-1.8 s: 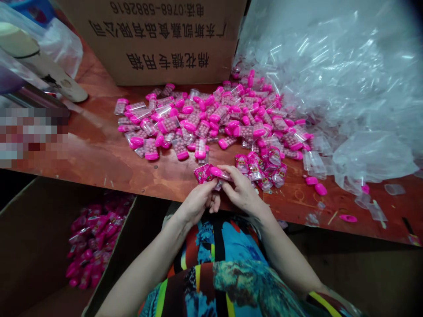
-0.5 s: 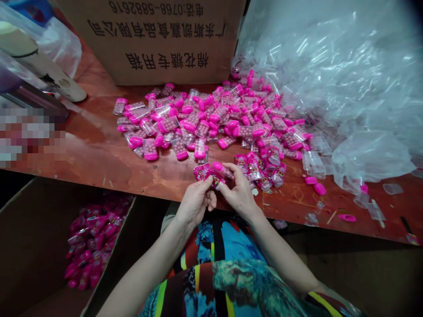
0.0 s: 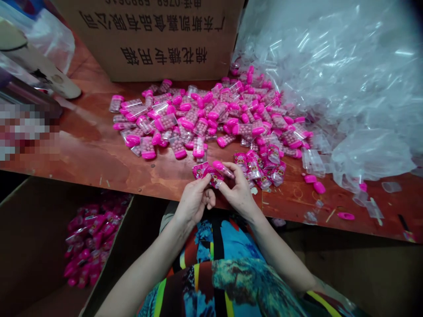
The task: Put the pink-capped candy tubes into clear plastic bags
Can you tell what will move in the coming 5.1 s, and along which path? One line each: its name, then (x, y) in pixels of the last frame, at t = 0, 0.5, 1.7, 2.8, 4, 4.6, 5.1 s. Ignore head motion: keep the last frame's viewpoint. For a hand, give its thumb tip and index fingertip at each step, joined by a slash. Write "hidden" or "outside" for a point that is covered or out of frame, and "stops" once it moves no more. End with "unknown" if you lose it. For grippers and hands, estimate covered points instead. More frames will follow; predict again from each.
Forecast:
pink-capped candy tube: (223, 169) (225, 172) (221, 179) (218, 185) (218, 181) (245, 165) hidden
pink printed plastic bag: (204, 173) (206, 174) (204, 171) (207, 174) (215, 178) (244, 165) hidden
left hand: (214, 174)/(215, 185) (215, 174)/(215, 186) (204, 168)/(206, 180) (217, 178)/(214, 199) (222, 183)/(223, 199) (207, 181)/(211, 176) (202, 185)/(209, 177)
right hand: (220, 180)/(221, 165) (226, 179)/(226, 169) (227, 186)/(221, 182) (216, 196)/(220, 171) (222, 191)/(220, 171) (243, 179)/(251, 160) (196, 153)/(204, 150)

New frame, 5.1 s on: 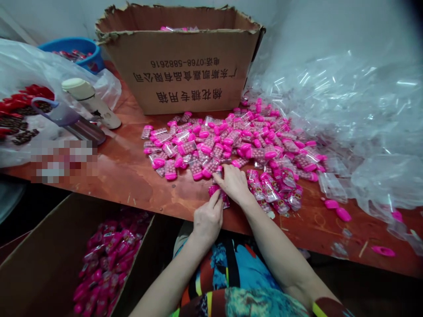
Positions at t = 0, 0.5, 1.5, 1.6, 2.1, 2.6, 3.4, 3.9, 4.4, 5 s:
pink-capped candy tube: hidden (235, 187) (238, 190) (237, 192) (235, 199) (231, 200) (233, 197) (242, 189) stops
pink printed plastic bag: (219, 195) (218, 191) (222, 191) (220, 192) (220, 191) (216, 187) (228, 195) (243, 187) stops
pink-capped candy tube: (211, 167) (206, 181) stops
pink printed plastic bag: hidden hidden hidden hidden hidden hidden hidden (219, 197) (220, 195) (210, 196)
left hand: (220, 205)/(226, 198) (218, 199)/(220, 190) (223, 190)/(220, 201) (219, 187)/(214, 198) (218, 184)/(213, 194) (229, 191)/(222, 208) (238, 198)/(236, 218) (218, 195)/(218, 207) (223, 196)/(221, 205) (218, 198)/(210, 211)
right hand: (214, 174)/(221, 171) (227, 186)/(231, 176) (229, 192)/(229, 178) unknown

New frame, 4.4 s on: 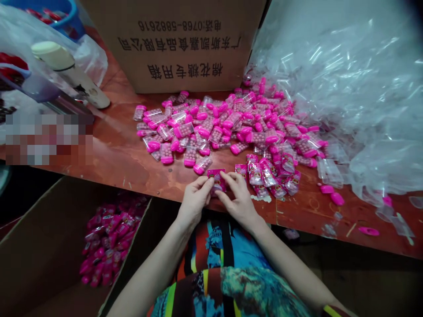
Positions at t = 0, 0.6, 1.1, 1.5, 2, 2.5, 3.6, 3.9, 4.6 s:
pink-capped candy tube: (202, 165) (202, 165) (198, 165) (210, 173) (228, 182) (227, 186) (227, 183) (227, 181) (256, 167)
pink printed plastic bag: (217, 179) (207, 180) (177, 173) (190, 169) (213, 171) (217, 173) (221, 174) (221, 175) (255, 165)
left hand: (220, 179)/(218, 188) (215, 181)/(207, 194) (178, 172)/(172, 182) (190, 169)/(186, 179) (212, 170)/(209, 182) (222, 173)/(225, 189) (230, 175)/(228, 187) (228, 175)/(224, 187) (216, 183)/(220, 196)
right hand: (219, 189)/(218, 174) (214, 179)/(208, 174) (203, 167)/(192, 165) (213, 167)/(207, 164) (231, 178)/(229, 172) (229, 181)/(228, 171) (230, 186)/(229, 173) (226, 189)/(228, 173) (246, 179)/(249, 163)

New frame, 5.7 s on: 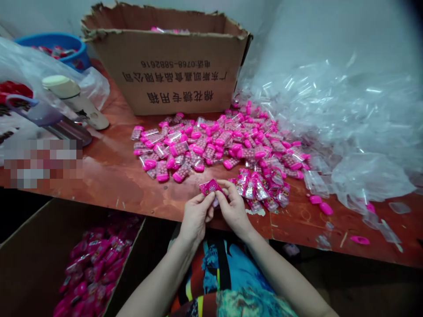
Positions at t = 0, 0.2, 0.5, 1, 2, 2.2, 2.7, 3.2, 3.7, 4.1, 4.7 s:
pink-capped candy tube: (231, 162) (231, 162) (230, 161) (227, 163) (219, 191) (219, 195) (220, 193) (246, 184) hidden hidden hidden
pink printed plastic bag: (210, 188) (209, 184) (204, 182) (200, 184) (205, 185) (203, 185) (214, 189) (245, 182) hidden hidden hidden
pink printed plastic bag: hidden hidden hidden hidden hidden hidden hidden (213, 194) (209, 192) (211, 189) (197, 185)
left hand: (217, 191)/(214, 202) (218, 187)/(214, 201) (206, 182)/(202, 194) (200, 179)/(196, 187) (216, 188)/(216, 199) (214, 188)/(215, 199) (222, 194)/(223, 210) (209, 189)/(214, 198) (208, 192)/(208, 207) (213, 191)/(212, 201) (197, 186)/(196, 195)
right hand: (217, 190)/(215, 182) (219, 188)/(214, 181) (231, 164)/(222, 159) (227, 162)/(225, 158) (214, 194)/(217, 182) (217, 203)/(220, 182) (222, 200)/(220, 183) (239, 192)/(248, 174) (216, 198)/(213, 189) (217, 196)/(216, 184) (211, 167)/(205, 162)

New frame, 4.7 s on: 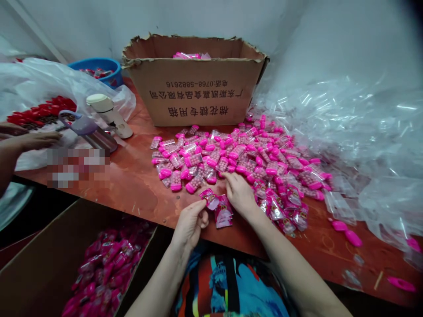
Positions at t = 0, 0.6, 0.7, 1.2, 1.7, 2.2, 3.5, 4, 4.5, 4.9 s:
pink-capped candy tube: hidden (236, 177) (236, 193) (232, 211) (233, 212) (230, 209) (230, 214) (239, 213) (245, 202) hidden
pink printed plastic bag: (210, 198) (209, 196) (210, 196) (221, 199) (224, 201) (220, 198) (223, 205) (237, 212) (245, 202) (245, 202)
left hand: (210, 200)/(209, 208) (211, 198)/(204, 204) (211, 197)/(205, 204) (224, 200)/(222, 208) (233, 206)/(232, 224) (228, 202)/(224, 219) (230, 211)/(235, 228) (241, 223)/(245, 241) (223, 209)/(225, 218) (225, 209)/(222, 220)
right hand: (225, 180)/(219, 175) (231, 183)/(230, 180) (236, 196)/(234, 198) (231, 215)/(230, 197) (234, 217)/(229, 198) (232, 217)/(233, 198) (236, 221)/(233, 200) (247, 226)/(244, 206) (226, 214)/(221, 200) (228, 214)/(223, 203)

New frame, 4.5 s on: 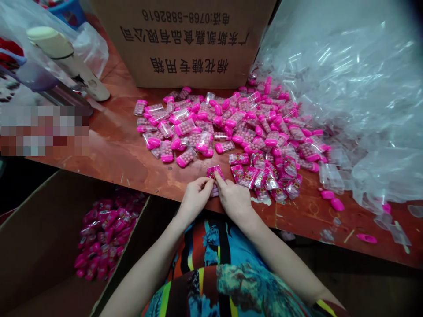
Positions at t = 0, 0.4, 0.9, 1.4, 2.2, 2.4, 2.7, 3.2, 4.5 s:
pink-capped candy tube: (225, 147) (225, 147) (225, 147) (225, 147) (219, 149) (220, 143) (218, 173) (220, 178) (221, 182)
pink printed plastic bag: (215, 176) (215, 176) (217, 176) (209, 169) (201, 167) (199, 167) (204, 168) (209, 168) (209, 170)
left hand: (215, 181)/(217, 189) (217, 180)/(214, 191) (220, 182)/(216, 189) (212, 171)/(206, 182) (200, 165)/(198, 168) (198, 164)/(195, 170) (203, 163)/(199, 172) (212, 168)/(211, 177) (221, 176)/(217, 188)
right hand: (218, 186)/(213, 173) (219, 186)/(216, 176) (220, 178)/(221, 170) (219, 167)/(214, 162) (223, 149)/(217, 145) (218, 151)/(213, 143) (215, 181)/(211, 177) (219, 184)/(218, 170) (219, 190)/(219, 170)

